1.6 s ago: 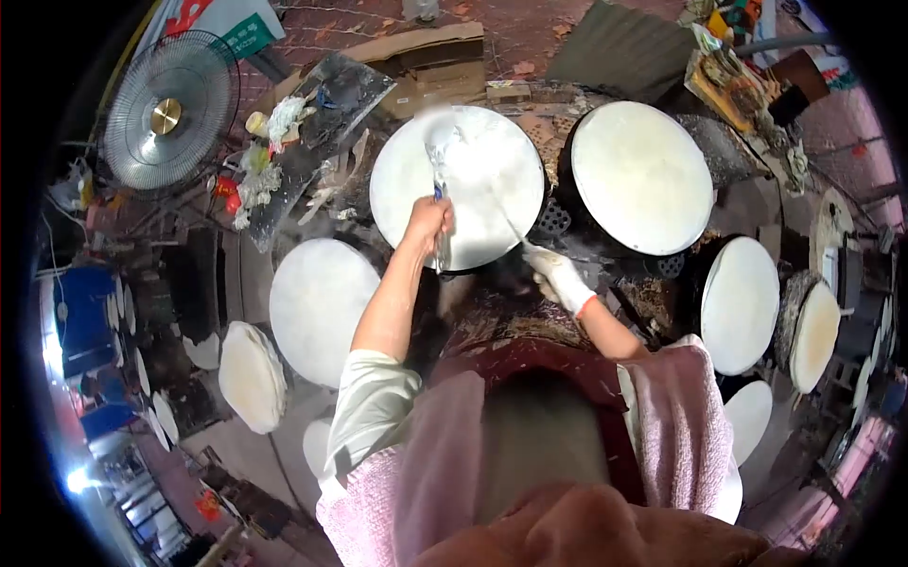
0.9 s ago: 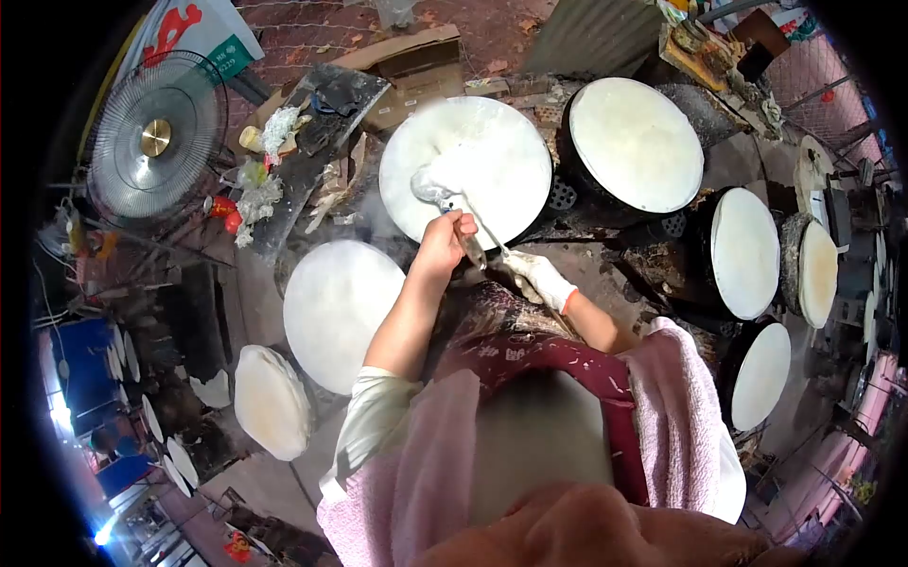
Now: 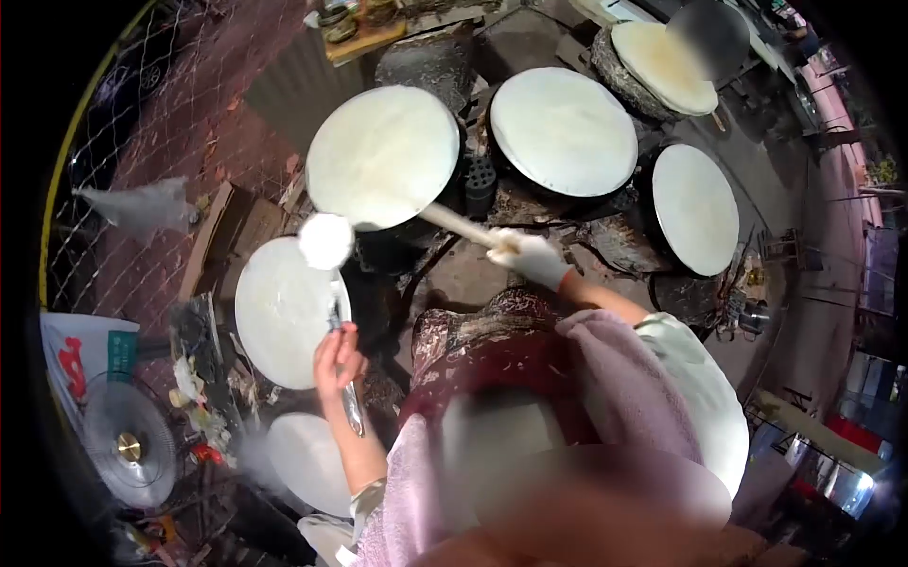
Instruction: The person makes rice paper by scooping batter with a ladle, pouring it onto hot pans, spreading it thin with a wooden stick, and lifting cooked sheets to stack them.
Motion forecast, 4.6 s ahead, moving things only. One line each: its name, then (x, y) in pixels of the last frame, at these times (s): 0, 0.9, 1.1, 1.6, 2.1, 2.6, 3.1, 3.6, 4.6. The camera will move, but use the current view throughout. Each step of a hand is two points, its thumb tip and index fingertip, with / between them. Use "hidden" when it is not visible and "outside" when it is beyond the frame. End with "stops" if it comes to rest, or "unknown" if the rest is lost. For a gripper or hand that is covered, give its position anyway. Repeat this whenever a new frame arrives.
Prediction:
metal ladle: (336, 301) (430, 166) (458, 152) (553, 180) (546, 376) (568, 557) (548, 525) (587, 520) (534, 556)
long flat wooden stick: (457, 224) (570, 2) outside (738, 83) (730, 94) (486, 418) (540, 484) (596, 490) (551, 370)
round white rice paper sheet: (563, 130) (604, 92) (657, 42) (660, 66) (667, 64) stops
left hand: (332, 333)/(350, 328) (421, 196)/(442, 194) (450, 186)/(470, 184) (558, 227)/(577, 209) (572, 421)/(586, 397) (579, 545)/(581, 542) (558, 522)/(564, 518) (592, 518)/(592, 516) (553, 553)/(562, 544)
right hand: (489, 260)/(491, 237) (612, 52)/(610, 32) (677, 2)/outside (710, 90)/(718, 92) (698, 102)/(702, 104) (567, 413)/(550, 400) (585, 465)/(562, 470) (622, 462)/(613, 458) (620, 369)/(610, 351)

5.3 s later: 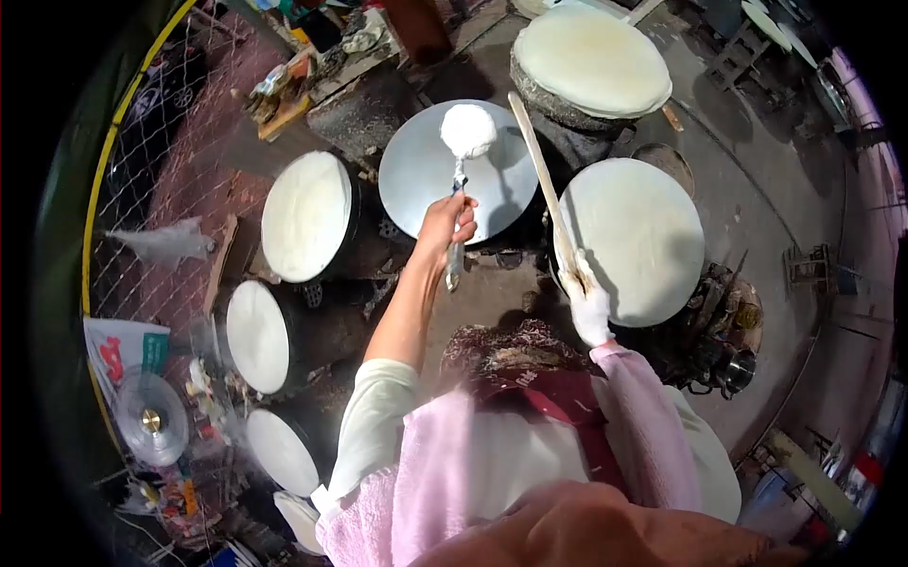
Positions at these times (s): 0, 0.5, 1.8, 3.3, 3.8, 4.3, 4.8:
metal ladle: (460, 176) (411, 146) (326, 225) (368, 187) (405, 248) (299, 259) (316, 278)
long flat wooden stick: (543, 184) (499, 166) (446, 147) (457, 138) (462, 175) (430, 193) (469, 181)
left hand: (458, 190)/(472, 206) (422, 174)/(413, 166) (342, 247)/(345, 252) (368, 218)/(360, 219) (383, 287)/(382, 281) (307, 291)/(310, 290) (330, 309)/(332, 310)
right hand: (561, 277)/(575, 255) (496, 223)/(502, 218) (485, 195)/(489, 191) (511, 158)/(507, 152) (487, 236)/(486, 240) (427, 248)/(435, 254) (481, 240)/(491, 251)

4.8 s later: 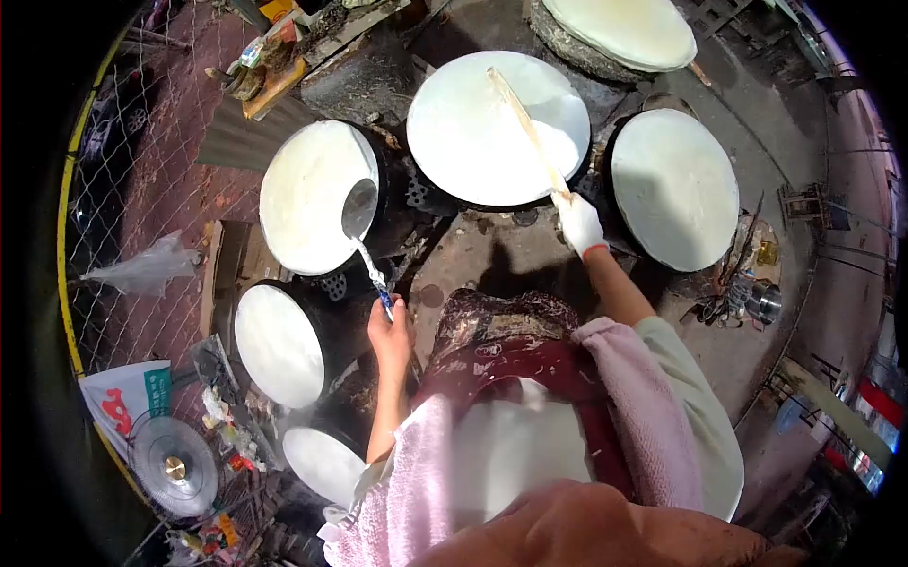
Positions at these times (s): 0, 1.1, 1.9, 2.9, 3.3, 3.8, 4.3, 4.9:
metal ladle: (370, 265) (427, 247) (513, 113) (455, 116) (533, 194) (537, 206) (509, 160) (530, 94)
long flat wooden stick: (531, 135) (523, 95) (562, 159) (557, 195) (639, 200) (689, 104) (720, 64) (739, 38)
round rice paper sheet with a browned spot: (674, 189) (674, 189) (674, 189) (674, 189) (697, 193) (727, 158) (697, 15) (635, 16)
left hand: (398, 300)/(399, 300) (454, 288)/(453, 290) (515, 130)/(514, 136) (441, 125)/(458, 132) (497, 219)/(531, 221) (511, 240)/(542, 235) (503, 195)/(524, 199) (539, 134)/(551, 148)
right hand: (554, 198)/(560, 209) (570, 158)/(569, 146) (563, 226)/(560, 220) (584, 258)/(602, 236) (668, 256)/(674, 216) (759, 156)/(752, 130) unknown

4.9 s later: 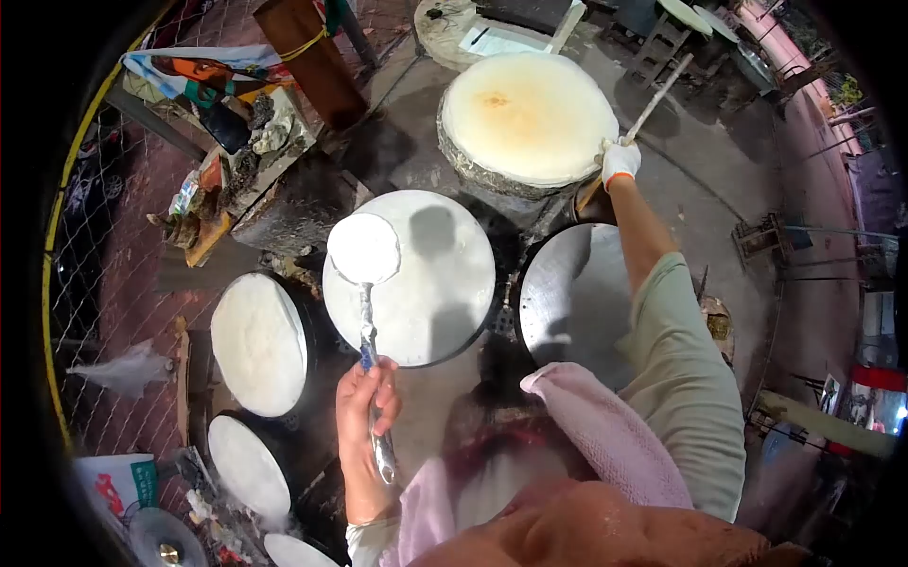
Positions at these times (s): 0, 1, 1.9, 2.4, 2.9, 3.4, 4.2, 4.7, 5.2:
metal ladle: (367, 319) (621, 291) (505, 364) (503, 397) (515, 423) (532, 342) (485, 443) (495, 477) (550, 474)
long flat wooden stick: (650, 108) (661, 313) (608, 303) (637, 301) (617, 270) (601, 301) (551, 344) (601, 337) (643, 310)
left hand: (375, 366)/(393, 368) (618, 326)/(608, 320) (518, 403)/(514, 403) (529, 423)/(530, 426) (541, 443)/(544, 449) (532, 385)/(522, 387) (504, 473)/(500, 472) (516, 495)/(516, 496) (568, 488)/(569, 490)
right hand: (605, 140)/(615, 135) (663, 373)/(668, 359) (630, 355)/(627, 342) (659, 322)/(654, 305) (659, 304)/(648, 291) (657, 315)/(643, 305) (559, 390)/(556, 385) (613, 393)/(617, 389) (656, 364)/(656, 362)

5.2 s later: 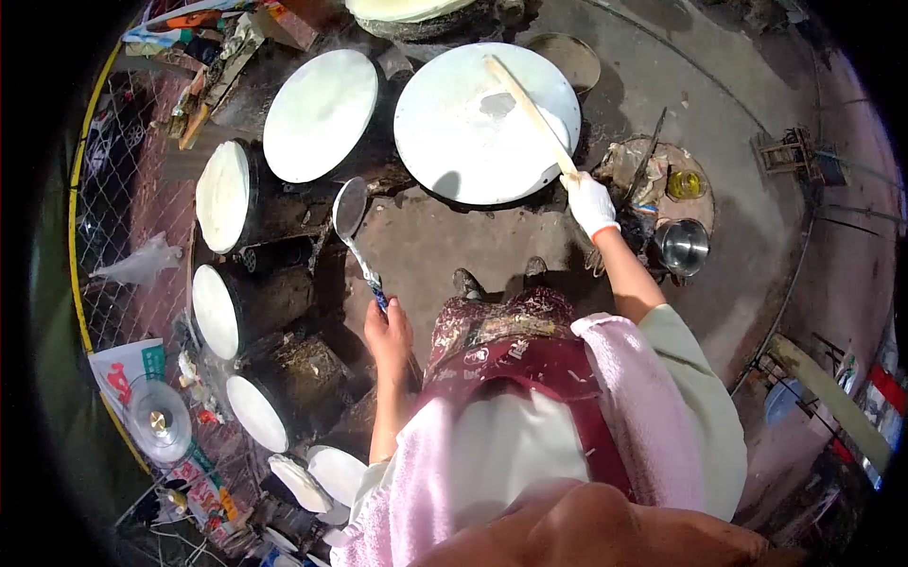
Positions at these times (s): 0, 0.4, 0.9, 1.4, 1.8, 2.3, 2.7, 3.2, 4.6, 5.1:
metal ladle: (366, 271) (367, 266) (373, 255) (392, 213) (451, 108) (457, 171) (363, 208) (226, 330) (199, 290) (219, 329)
long flat wooden stick: (533, 118) (537, 99) (581, 121) (527, 138) (538, 157) (474, 157) (498, 193) (257, 214) outside outside
round white rice paper sheet: (223, 196) (223, 196) (223, 196) (223, 196) (223, 196) (223, 196) (223, 196) (223, 196) outside outside
left hand: (393, 299)/(395, 303) (395, 302)/(397, 304) (403, 291)/(407, 294) (416, 246)/(417, 256) (461, 128)/(462, 136) (476, 177)/(475, 179) (357, 240)/(371, 241) (238, 345)/(242, 344) (204, 315)/(205, 304) (225, 352)/(225, 337)
right hand: (559, 187)/(569, 191) (586, 147)/(597, 134) (584, 190)/(589, 175) (567, 205)/(566, 198) (562, 229)/(568, 217) (505, 232)/(503, 234) (532, 224)/(532, 214) (293, 258)/(299, 237) outside outside

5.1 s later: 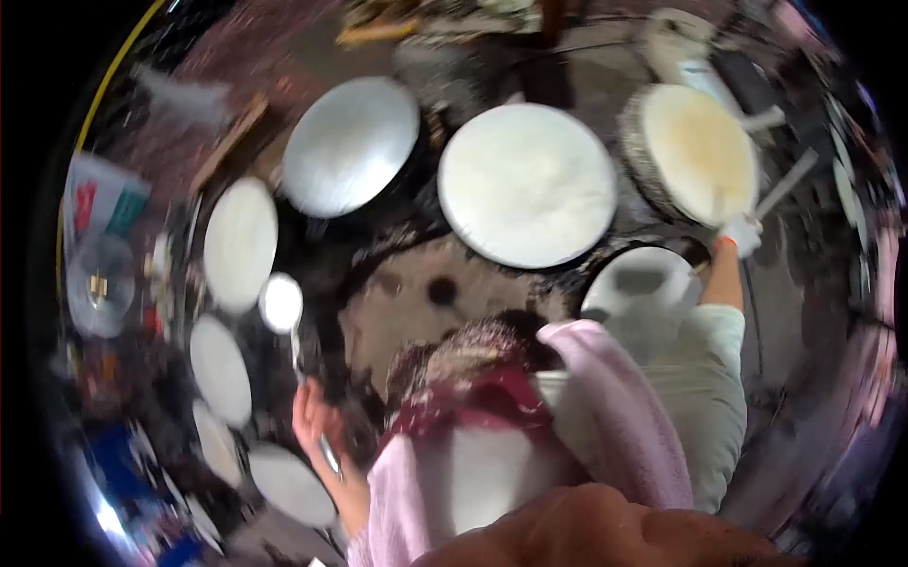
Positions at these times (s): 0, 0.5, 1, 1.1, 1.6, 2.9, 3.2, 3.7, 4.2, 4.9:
metal ladle: (298, 361) (295, 437) (309, 430) (308, 427) (313, 431) (383, 519) (394, 530) outside outside (295, 188)
long flat wooden stick: (777, 191) (357, 302) (384, 263) (384, 260) (387, 265) (372, 488) (404, 512) (358, 516) (331, 425) (431, 185)
left hand: (295, 395)/(310, 385) (305, 455)/(309, 445) (317, 448)/(319, 437) (315, 444)/(318, 433) (319, 451)/(320, 439) (389, 520)/(397, 519) (399, 529)/(400, 526) outside outside (297, 197)/(309, 208)
right hand: (742, 211)/(748, 220) (402, 291)/(397, 284) (398, 241)/(400, 238) (404, 239)/(404, 236) (410, 242)/(410, 239) (390, 483)/(377, 473) (417, 503)/(415, 491) (394, 514)/(378, 509) (386, 444)/(378, 424) (456, 254)/(470, 237)

